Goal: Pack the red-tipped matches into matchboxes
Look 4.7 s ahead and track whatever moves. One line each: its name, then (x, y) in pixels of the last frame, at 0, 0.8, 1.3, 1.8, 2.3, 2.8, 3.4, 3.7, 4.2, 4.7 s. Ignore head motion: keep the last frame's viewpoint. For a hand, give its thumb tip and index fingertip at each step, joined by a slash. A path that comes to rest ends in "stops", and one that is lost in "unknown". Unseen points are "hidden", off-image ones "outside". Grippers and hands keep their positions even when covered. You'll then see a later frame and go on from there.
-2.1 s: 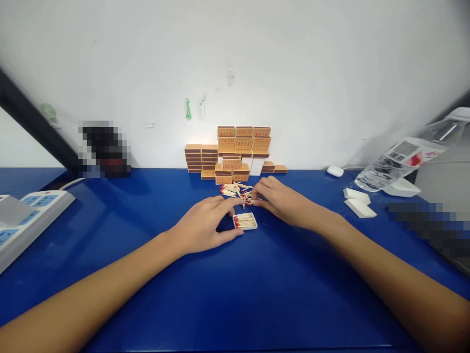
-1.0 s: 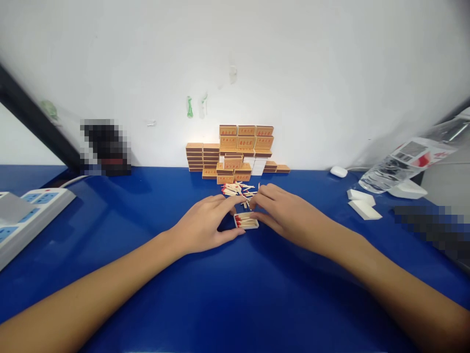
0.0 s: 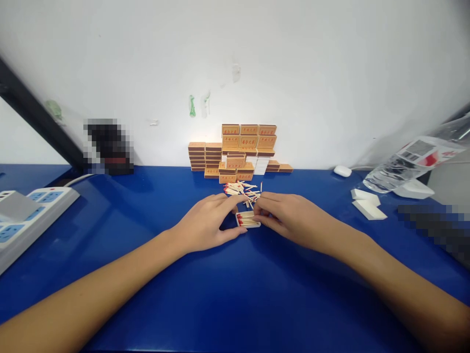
left hand: (245, 230)/(249, 201) (245, 231)/(251, 202) (245, 229)/(251, 201) (245, 229)/(250, 201) (248, 233)/(251, 203) (247, 233)/(251, 202) (247, 232)/(249, 210) (247, 232)/(244, 225) (246, 232)/(246, 213) (247, 231)/(247, 211)
right hand: (257, 216)/(260, 221) (255, 213)/(256, 220) (246, 200)/(259, 207) (259, 202)/(268, 206) (260, 216)/(257, 219) (255, 220)/(260, 224) (256, 215)/(260, 219) (253, 218)/(254, 223) (263, 203)/(266, 208) (261, 203)/(261, 207)

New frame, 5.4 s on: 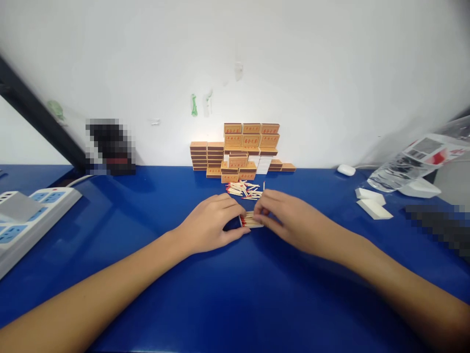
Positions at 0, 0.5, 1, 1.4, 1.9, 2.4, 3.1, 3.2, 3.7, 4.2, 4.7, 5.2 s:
red-tipped match: hidden (262, 196) (252, 213) hidden hidden hidden hidden hidden hidden hidden hidden hidden
red-tipped match: hidden hidden hidden hidden hidden hidden (259, 195) (262, 195) (250, 216) hidden hidden hidden
left hand: (250, 230)/(247, 219) (249, 230)/(246, 217) (248, 231)/(249, 207) (247, 231)/(251, 208) (248, 231)/(252, 205) (249, 232)/(252, 204) (250, 232)/(253, 206) (249, 232)/(252, 205) (248, 231)/(254, 200) (250, 231)/(248, 221) (250, 231)/(247, 221) (250, 231)/(251, 218)
right hand: (260, 211)/(262, 216) (271, 196)/(274, 200) (260, 214)/(265, 219) (255, 227)/(247, 231) (260, 224)/(247, 231) (265, 212)/(254, 216) (267, 195)/(267, 198) (271, 194)/(271, 197) (259, 217)/(260, 223) (259, 213)/(261, 219) (262, 204)/(265, 208) (271, 197)/(272, 200)

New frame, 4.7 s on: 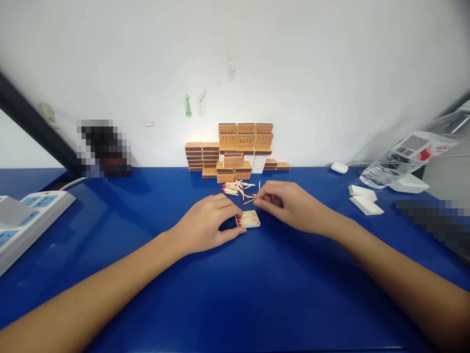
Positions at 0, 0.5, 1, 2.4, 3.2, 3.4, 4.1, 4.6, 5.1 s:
red-tipped match: hidden (258, 194) (250, 207) (248, 207) hidden hidden hidden hidden hidden
left hand: (245, 230)/(242, 220) (245, 230)/(246, 217) (245, 229)/(245, 214) (243, 228)/(241, 213) (244, 228)/(241, 222) (244, 229)/(239, 223) (243, 227)/(245, 207) (242, 226)/(246, 197) (243, 226)/(240, 218)
right hand: (256, 203)/(260, 207) (265, 196)/(267, 199) (255, 206)/(258, 211) (255, 209)/(259, 214) (253, 214)/(257, 219) (252, 214)/(258, 220) (262, 197)/(264, 203) (256, 208)/(258, 215) (258, 209)/(261, 214)

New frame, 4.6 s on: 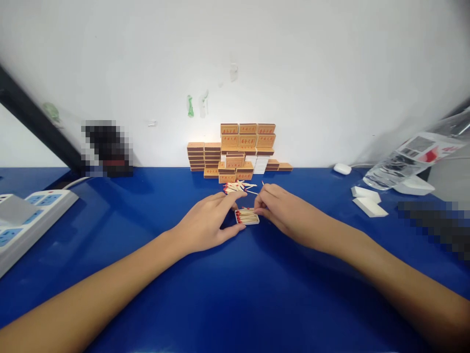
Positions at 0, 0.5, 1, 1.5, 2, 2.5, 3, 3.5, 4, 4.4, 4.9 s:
left hand: (243, 226)/(248, 197) (244, 226)/(242, 219) (245, 226)/(246, 217) (245, 226)/(244, 215) (246, 226)/(247, 222) (244, 226)/(245, 213) (241, 224)/(242, 206) (241, 222)/(244, 203) (243, 221)/(247, 212) (243, 222)/(247, 213) (242, 220)/(247, 204)
right hand: (258, 208)/(260, 215) (260, 209)/(263, 215) (259, 206)/(262, 213) (257, 213)/(261, 221) (254, 214)/(256, 220) (243, 190)/(247, 193) (257, 201)/(260, 206) (259, 199)/(259, 203) (283, 182)/(286, 185) (256, 201)/(251, 201) (262, 192)/(261, 196)

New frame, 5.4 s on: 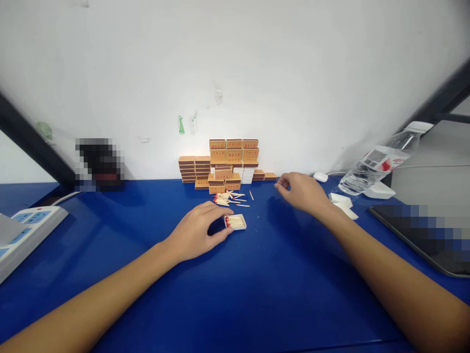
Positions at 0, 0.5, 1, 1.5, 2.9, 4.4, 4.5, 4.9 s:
orange matchbox sleeve: (269, 176) (269, 176) (269, 176) (269, 176) (269, 176) (279, 166) (252, 177) (224, 204)
left hand: (231, 229)/(234, 217) (232, 229)/(235, 217) (232, 228)/(234, 215) (231, 230)/(236, 221) (228, 233)/(233, 204) (228, 221)/(228, 200) (226, 214)/(222, 188) (221, 213)/(219, 199)
right hand: (277, 184)/(279, 188) (296, 171)/(298, 173) (328, 200)/(345, 204) (332, 204)/(353, 209) (241, 226)/(241, 224) (278, 165)/(287, 174) (259, 178)/(266, 188) (235, 209)/(239, 214)

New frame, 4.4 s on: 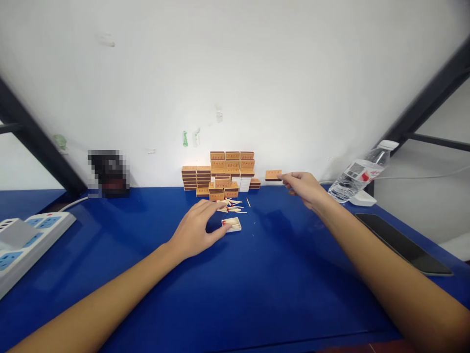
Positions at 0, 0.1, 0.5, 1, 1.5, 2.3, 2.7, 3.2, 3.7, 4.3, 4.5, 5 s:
white matchbox tray: (232, 225) (231, 225) (231, 225) (230, 224) (231, 223) (237, 213) (238, 211) (239, 207) (238, 212) (240, 227) (242, 231) (243, 232)
orange matchbox sleeve: (274, 176) (250, 185) (225, 210) (218, 209) (217, 209) (220, 212) (220, 211) (221, 207) (221, 208) (224, 224) (226, 226) (228, 228)
left hand: (229, 225)/(229, 206) (226, 219)/(224, 195) (222, 217)/(220, 205) (217, 215)/(216, 205) (216, 217)/(215, 207) (218, 219)/(220, 206) (218, 217)/(219, 204) (218, 212)/(217, 202) (217, 213)/(218, 203) (223, 231)/(224, 218) (226, 234)/(227, 220) (227, 235)/(229, 221)
right hand: (273, 175)/(281, 183) (256, 186)/(262, 196) (235, 214)/(238, 219) (237, 224)/(238, 227) (234, 230)/(231, 218) (240, 220)/(238, 209) (242, 217)/(240, 207) (241, 217)/(239, 203) (241, 221)/(237, 213) (242, 227)/(242, 229) (245, 231)/(244, 233) (249, 234)/(249, 236)

